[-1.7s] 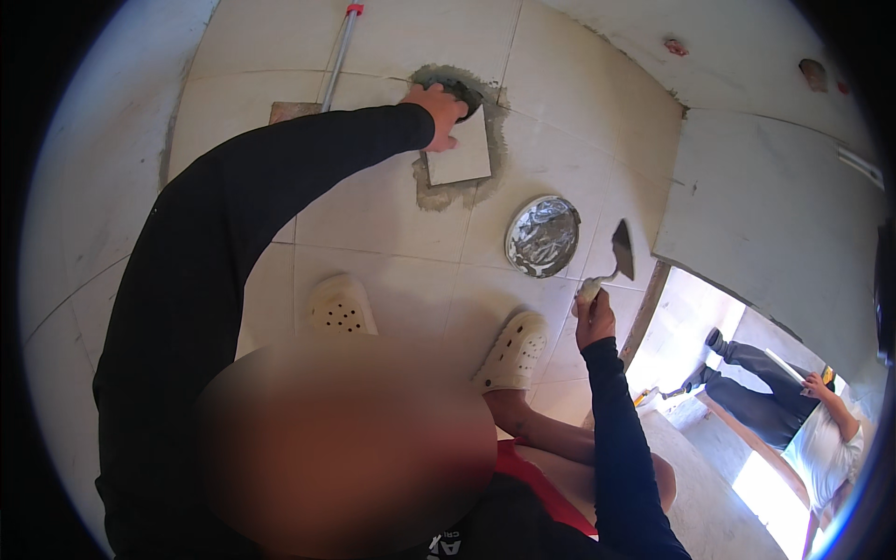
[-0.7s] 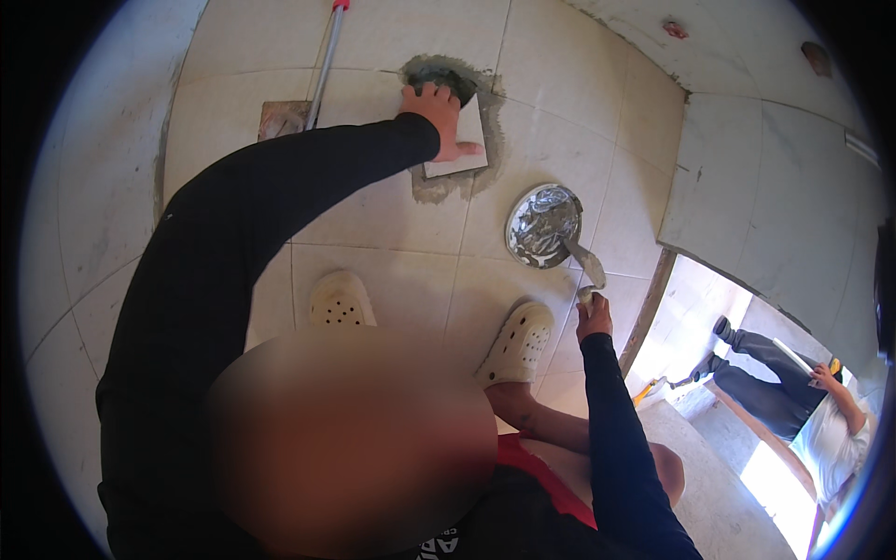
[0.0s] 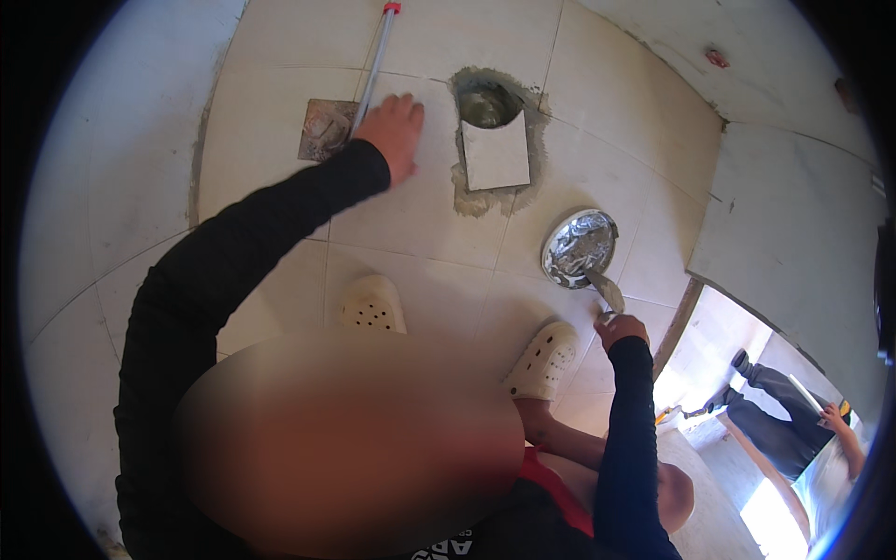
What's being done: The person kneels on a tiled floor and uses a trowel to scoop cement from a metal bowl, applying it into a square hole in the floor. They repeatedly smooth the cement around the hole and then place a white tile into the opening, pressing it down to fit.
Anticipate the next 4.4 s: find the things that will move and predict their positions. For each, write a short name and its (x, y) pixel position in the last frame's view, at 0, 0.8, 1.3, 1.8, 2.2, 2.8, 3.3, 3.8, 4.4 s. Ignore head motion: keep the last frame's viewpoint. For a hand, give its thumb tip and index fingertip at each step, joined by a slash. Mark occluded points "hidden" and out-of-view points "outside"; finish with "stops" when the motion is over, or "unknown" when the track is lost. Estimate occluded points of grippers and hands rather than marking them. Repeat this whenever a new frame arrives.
left hand: (408, 166)/(414, 106) (408, 194)/(420, 130) (416, 161)/(418, 130) (408, 190)/(419, 128) (408, 189)/(418, 128) (405, 192)/(417, 128) (405, 192)/(417, 129) (414, 159)/(417, 131) (412, 169)/(418, 129)
right hand: (592, 329)/(608, 328) (483, 149)/(459, 119) (490, 184)/(474, 160) (478, 212)/(470, 185) (485, 216)/(483, 190) (523, 200)/(534, 181) (507, 205)/(518, 184) (477, 209)/(486, 188) (458, 170)/(472, 139)

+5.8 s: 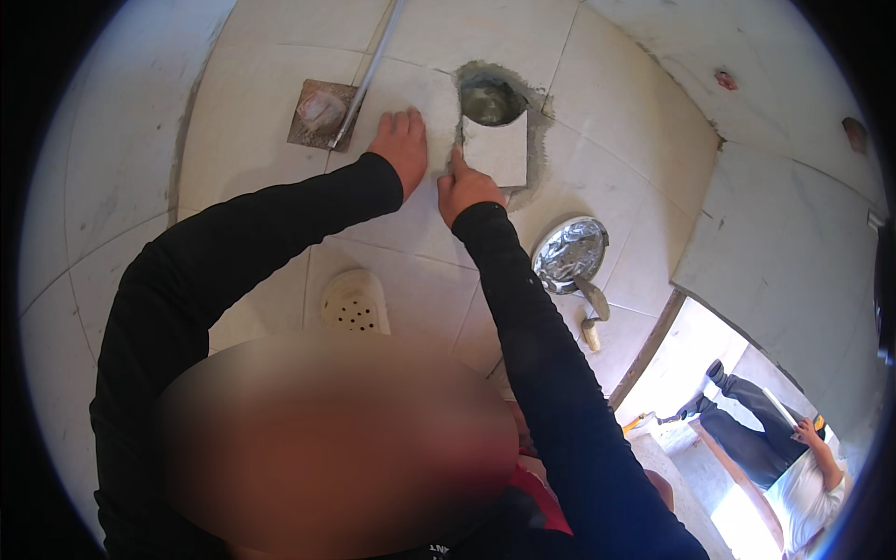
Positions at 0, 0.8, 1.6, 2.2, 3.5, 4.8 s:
metal trowel with pale handle: (595, 302) (595, 302) (595, 302) (595, 302) (572, 297) (575, 299)
left hand: (409, 154)/(413, 122) (385, 167)/(397, 129) (390, 189)/(407, 123) (386, 187)/(406, 121) (469, 140)/(460, 113) (477, 120)/(465, 115)
right hand: (443, 176)/(456, 150) (407, 160)/(411, 153) (557, 136)/(533, 100) (559, 110)/(544, 93) (572, 342)/(590, 321) (571, 334)/(583, 319)

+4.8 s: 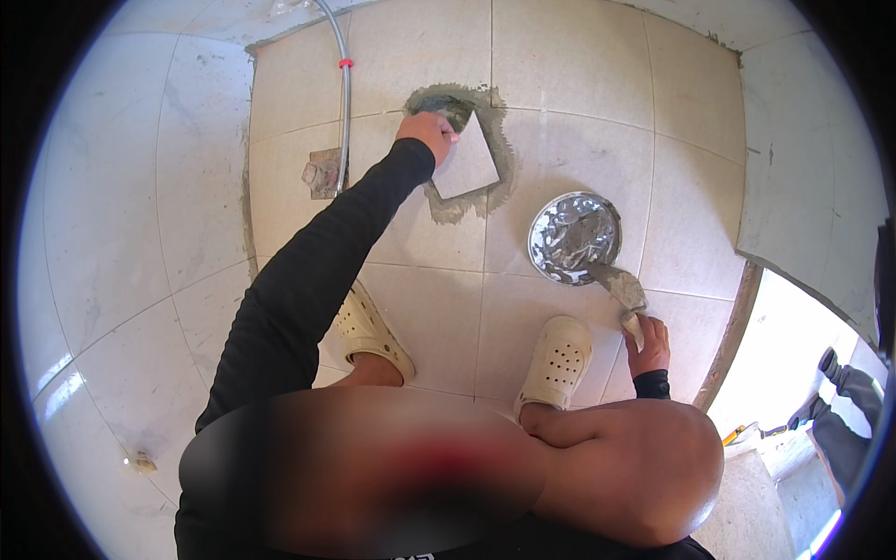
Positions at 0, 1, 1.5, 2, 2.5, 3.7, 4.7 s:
white tile with curved cutout: (465, 161) (408, 162) (421, 232) (468, 271) (462, 267) (468, 257) (342, 201)
metal trowel with pale handle: (627, 293) (621, 281) (608, 305) (596, 285) (612, 294) (606, 280) (616, 236)
left hand: (455, 138)/(445, 137) (376, 134)/(392, 125) (413, 195)/(430, 202) (461, 236)/(476, 242) (476, 232)/(492, 229) (487, 222)/(511, 231) (379, 176)/(400, 179)
right hand: (628, 334)/(639, 315) (639, 332)/(651, 310) (642, 326)/(652, 312) (632, 310)/(641, 299) (642, 320)/(632, 321) (635, 307)/(628, 307) (662, 265)/(642, 287)

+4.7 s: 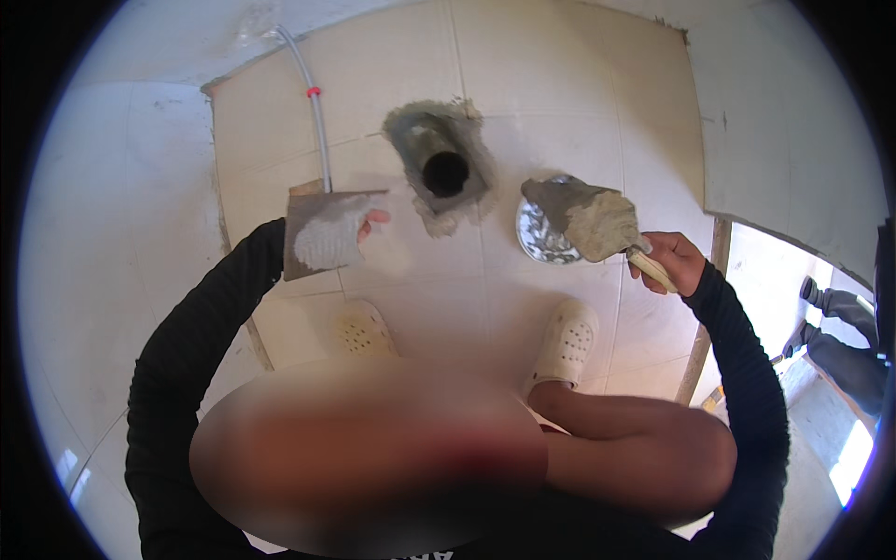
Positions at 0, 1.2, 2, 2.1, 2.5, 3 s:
white tile with curved cutout: (328, 234) (264, 227) stops
metal trowel with pale handle: (599, 223) (419, 210) (419, 231) (428, 221) (436, 192) (436, 228)
left hand: (363, 203)/(381, 203) (267, 187)/(305, 178) (259, 191)/(299, 175) stops
right hand: (642, 239)/(627, 261) (437, 222)/(465, 213) (448, 249)/(466, 226) (464, 228)/(480, 207) (470, 192)/(482, 178) (467, 256)/(483, 229)

